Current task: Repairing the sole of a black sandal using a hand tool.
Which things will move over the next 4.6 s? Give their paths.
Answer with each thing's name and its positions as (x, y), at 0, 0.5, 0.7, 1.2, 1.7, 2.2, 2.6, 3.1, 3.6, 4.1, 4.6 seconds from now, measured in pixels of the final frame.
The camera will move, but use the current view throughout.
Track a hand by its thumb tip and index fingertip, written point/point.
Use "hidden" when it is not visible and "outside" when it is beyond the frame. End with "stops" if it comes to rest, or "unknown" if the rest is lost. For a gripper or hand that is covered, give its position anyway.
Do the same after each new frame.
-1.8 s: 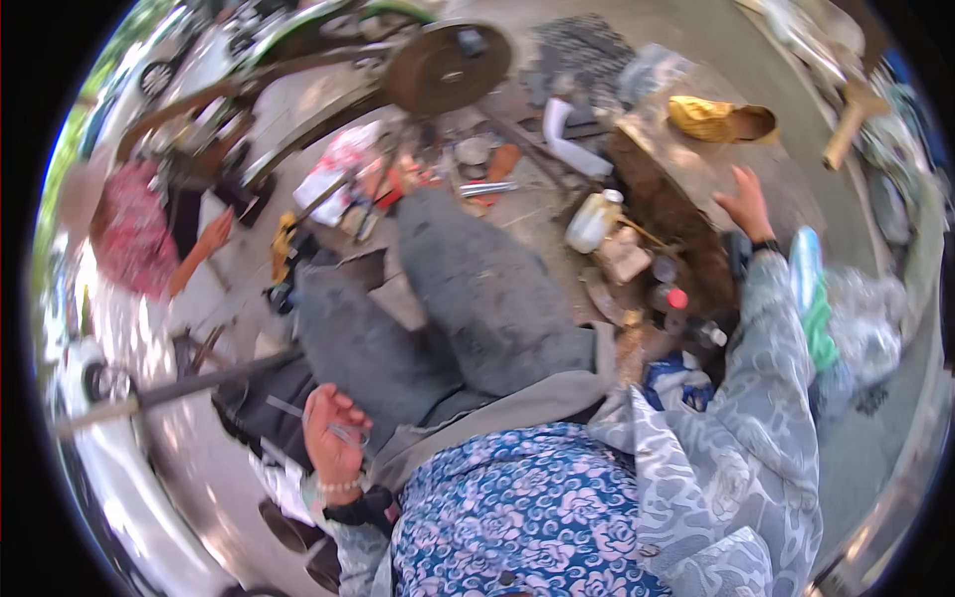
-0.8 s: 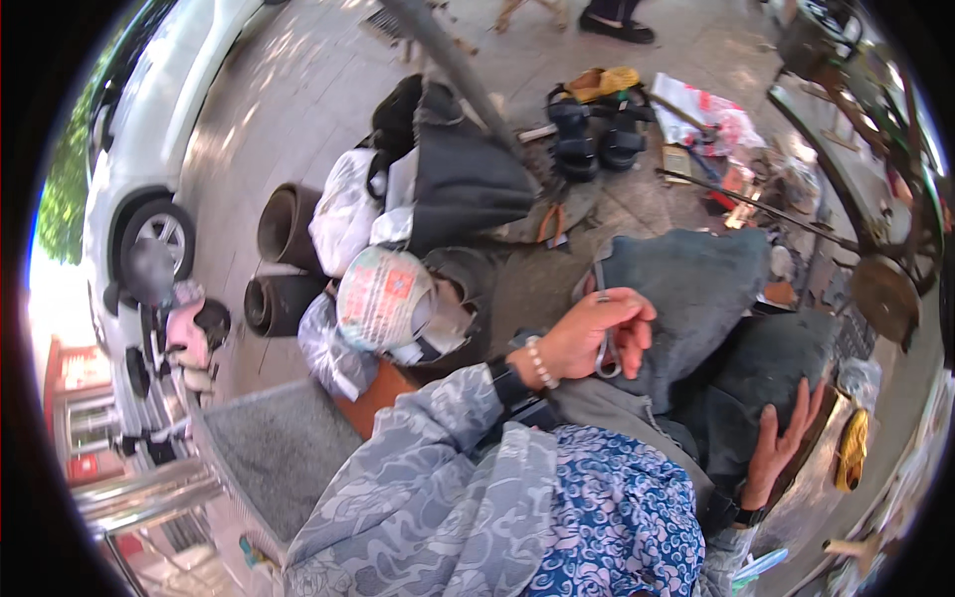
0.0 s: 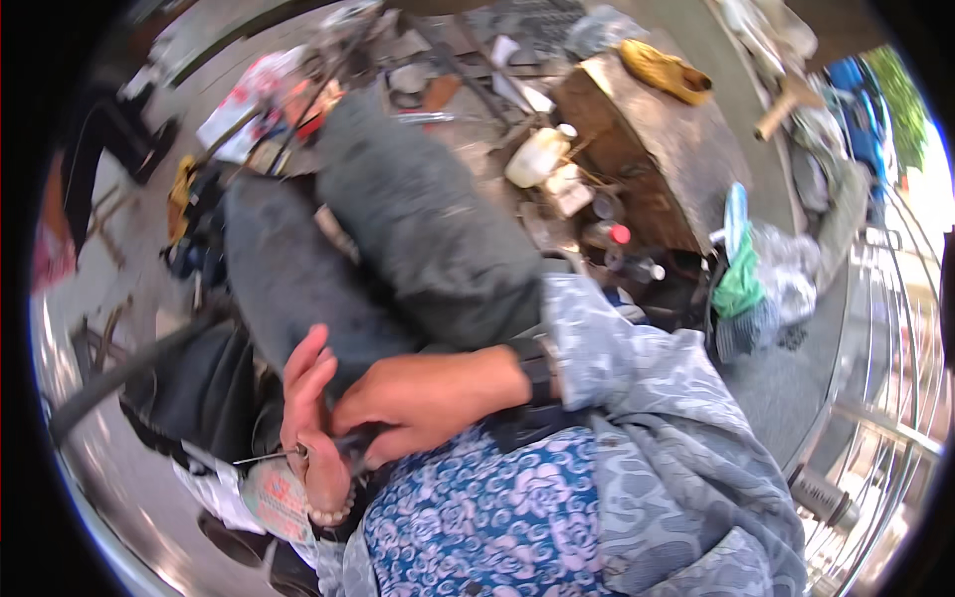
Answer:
metal stitching awl: (284, 454) (285, 361) (289, 341) (320, 382) (248, 432) hidden hidden hidden hidden (229, 372) hidden
black thread spool on a wooden stick: hidden hidden hidden hidden hidden hidden hidden hidden (579, 73) (649, 174) hidden
left hand: (306, 445)/(329, 358) (301, 349)/(329, 326) (303, 324)/(341, 313) (334, 359)/(357, 325) (216, 407)/(259, 404) (218, 404)/(259, 404) (215, 380)/(258, 392) (222, 373)/(262, 386) (227, 387)/(268, 394) (242, 358)/(274, 353) unknown
right hand: (382, 461)/(357, 437) (348, 426)/(342, 419) (359, 409)/(363, 403) (375, 419)/(389, 409) (622, 93)/(607, 87) (550, 140)/(554, 141) (552, 151)/(542, 143) (542, 156)/(541, 156) (582, 96)/(577, 75) (666, 168)/(652, 142) unknown

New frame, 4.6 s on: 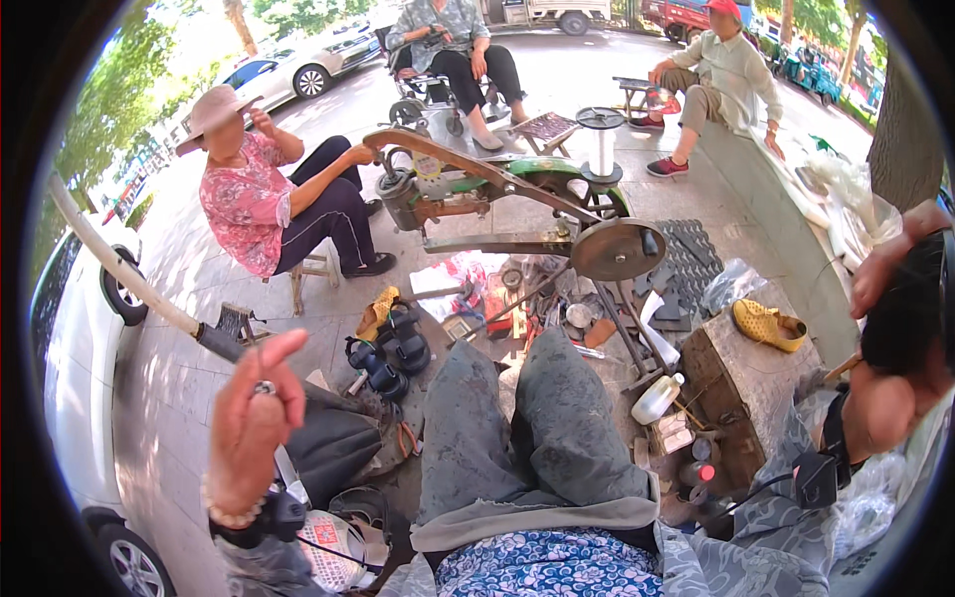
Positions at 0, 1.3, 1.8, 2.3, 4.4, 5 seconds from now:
metal stitching awl: (263, 388) hidden hidden hidden (393, 462) (478, 449)
black thread spool on a wooden stick: (906, 310) hidden hidden hidden (814, 316) (511, 458)

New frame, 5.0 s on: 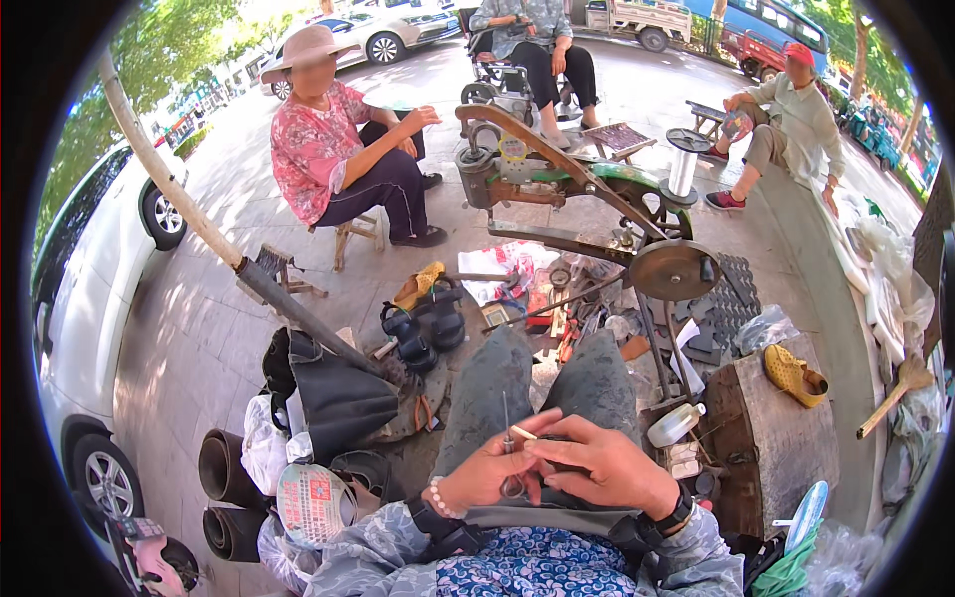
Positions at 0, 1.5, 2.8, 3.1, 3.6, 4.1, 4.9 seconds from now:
metal stitching awl: (509, 440) (320, 369) (303, 398) (337, 392) (410, 403) (335, 418) (387, 383)
black thread spool on a wooden stick: (558, 454) (730, 504) (640, 484) (640, 484) hidden hidden hidden
left hand: (535, 443)/(556, 420) (358, 362)/(364, 357) (338, 391)/(345, 393) (373, 385)/(379, 386) (452, 400)/(454, 400) (375, 414)/(370, 405) (426, 400)/(424, 397)
right hand: (555, 478)/(530, 441) (714, 518)/(731, 491) (621, 535)/(621, 527) (631, 549)/(634, 544) (744, 505)/(753, 487) (620, 466)/(606, 463) (835, 461)/(832, 453)

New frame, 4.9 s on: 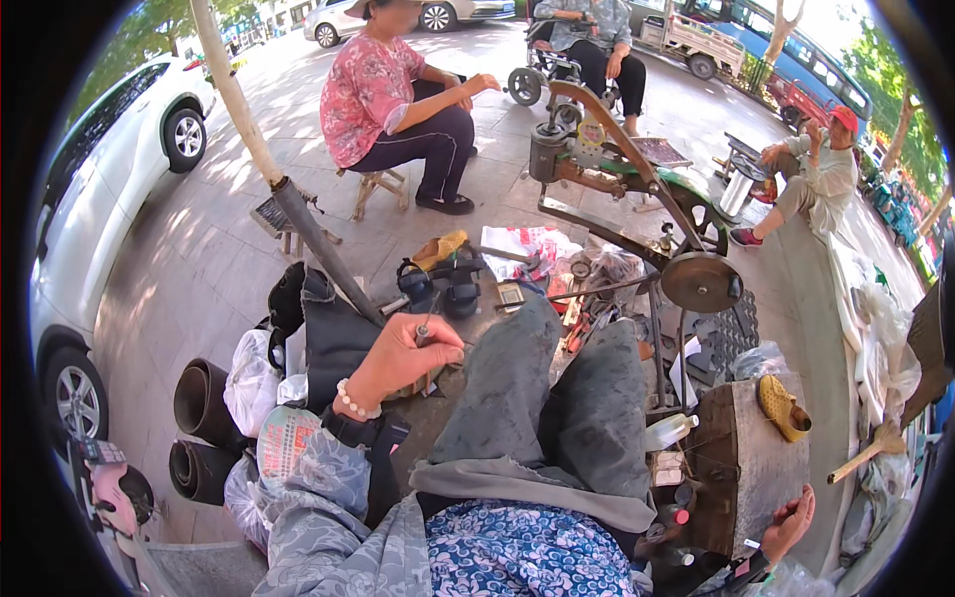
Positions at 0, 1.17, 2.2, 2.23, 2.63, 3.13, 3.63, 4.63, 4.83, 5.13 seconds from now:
metal stitching awl: (422, 331) (449, 422) (420, 314) (421, 314) (429, 329) (413, 315) (441, 285) (506, 447) (469, 430) (466, 392)
black strap sandal: (416, 285) (416, 285) (416, 285) (416, 285) (426, 313) (427, 311) (513, 267) (588, 420) (565, 420) (555, 419)
left hand: (460, 356)/(459, 352) (469, 452)/(469, 448) (413, 325)/(414, 304) (413, 325)/(415, 302) (420, 338)/(418, 332) (423, 322)/(417, 323) (491, 293)/(504, 285) (527, 465)/(543, 435) (495, 444)/(505, 407) (462, 404)/(472, 368)
right hand: (812, 492)/(809, 485) (639, 480)/(629, 477) (646, 423)/(632, 424) (650, 419)/(631, 418) (652, 424)/(629, 426) (656, 419)/(629, 426) (648, 371)/(613, 342) (597, 385)/(581, 347) (578, 380)/(563, 342) (565, 373)/(548, 336)

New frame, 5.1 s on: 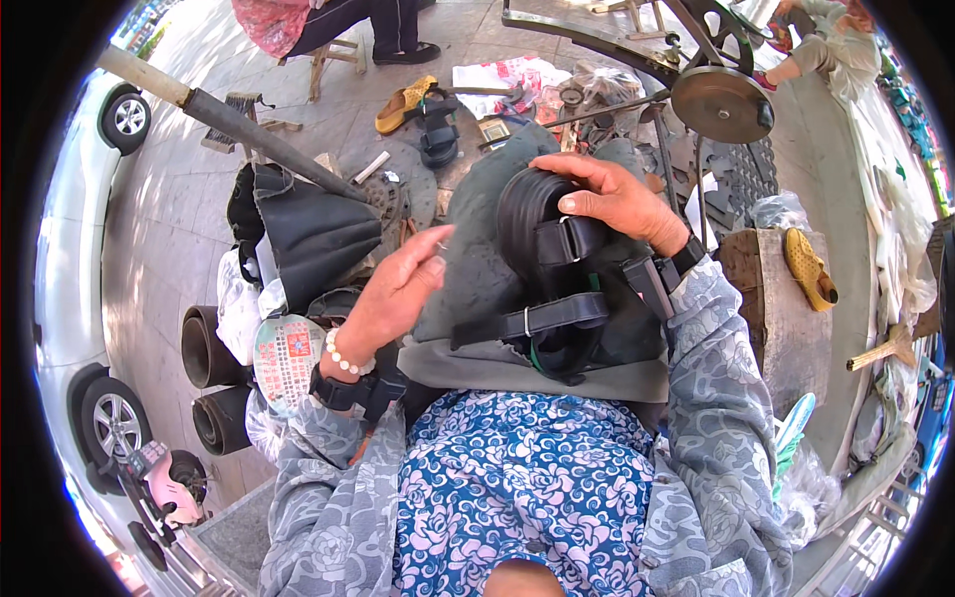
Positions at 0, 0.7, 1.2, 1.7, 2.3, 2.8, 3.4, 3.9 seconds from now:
metal stitching awl: (442, 246) (508, 220) (512, 228) (522, 229) (494, 219) (552, 265) (553, 276) (549, 282)
black strap sandal: (552, 269) (558, 265) (565, 265) (567, 266) (598, 248) (638, 244) (635, 250) (637, 253)
left hand: (439, 262)/(445, 216) (481, 251)/(504, 216) (484, 256)/(505, 226) (495, 267)/(512, 231) (485, 248)/(496, 212) (537, 290)/(551, 239) (521, 303)/(545, 255) (523, 306)/(545, 259)
right hand: (562, 208)/(536, 164) (560, 199)/(540, 165) (567, 200)/(546, 165) (576, 200)/(550, 167) (632, 182)/(615, 141) (738, 195)/(722, 156) (733, 197)/(716, 155) (729, 200)/(713, 157)

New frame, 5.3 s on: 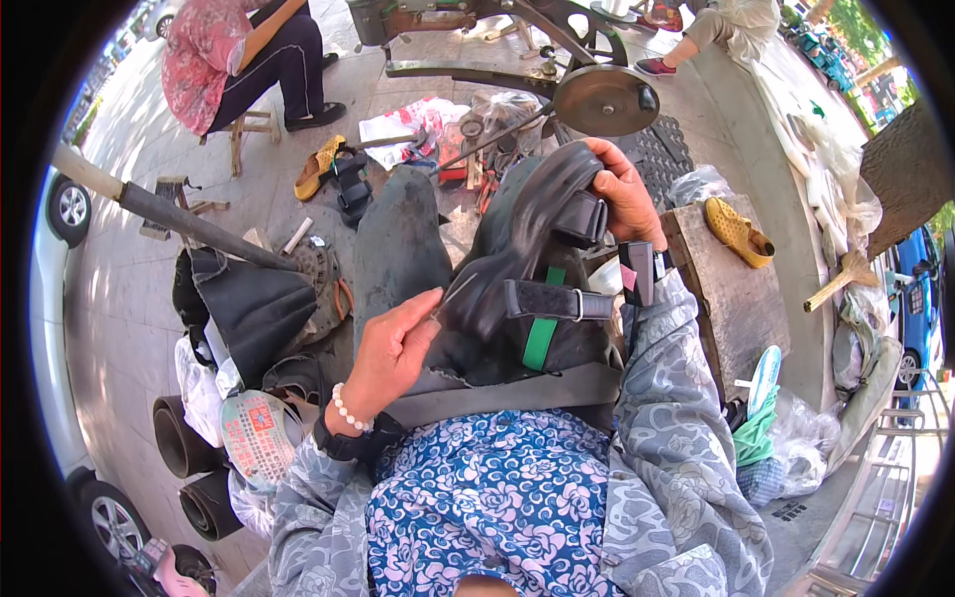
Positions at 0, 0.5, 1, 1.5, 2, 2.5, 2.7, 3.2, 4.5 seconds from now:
metal stitching awl: (446, 300) (494, 241) (484, 244) (406, 297) (423, 253) (427, 270) (431, 283) (439, 298) (427, 257)
black strap sandal: (534, 251) (531, 250) (529, 250) (481, 289) stops
left hand: (431, 325)/(439, 290) (461, 278)/(484, 242) (454, 280)/(475, 247) (392, 336)/(401, 302) (401, 293)/(412, 256) (406, 315)/(418, 274) (409, 331)/(421, 287) (421, 347)/(430, 302) (411, 299)/(419, 262)
right hand: (597, 176)/(581, 143) (577, 177)/(561, 146) (566, 178)/(548, 145) (469, 231)/(448, 206) (462, 228)/(437, 204) (461, 227)/(439, 204) (461, 227)/(438, 203) (461, 223)/(440, 201) (466, 225)/(443, 197)

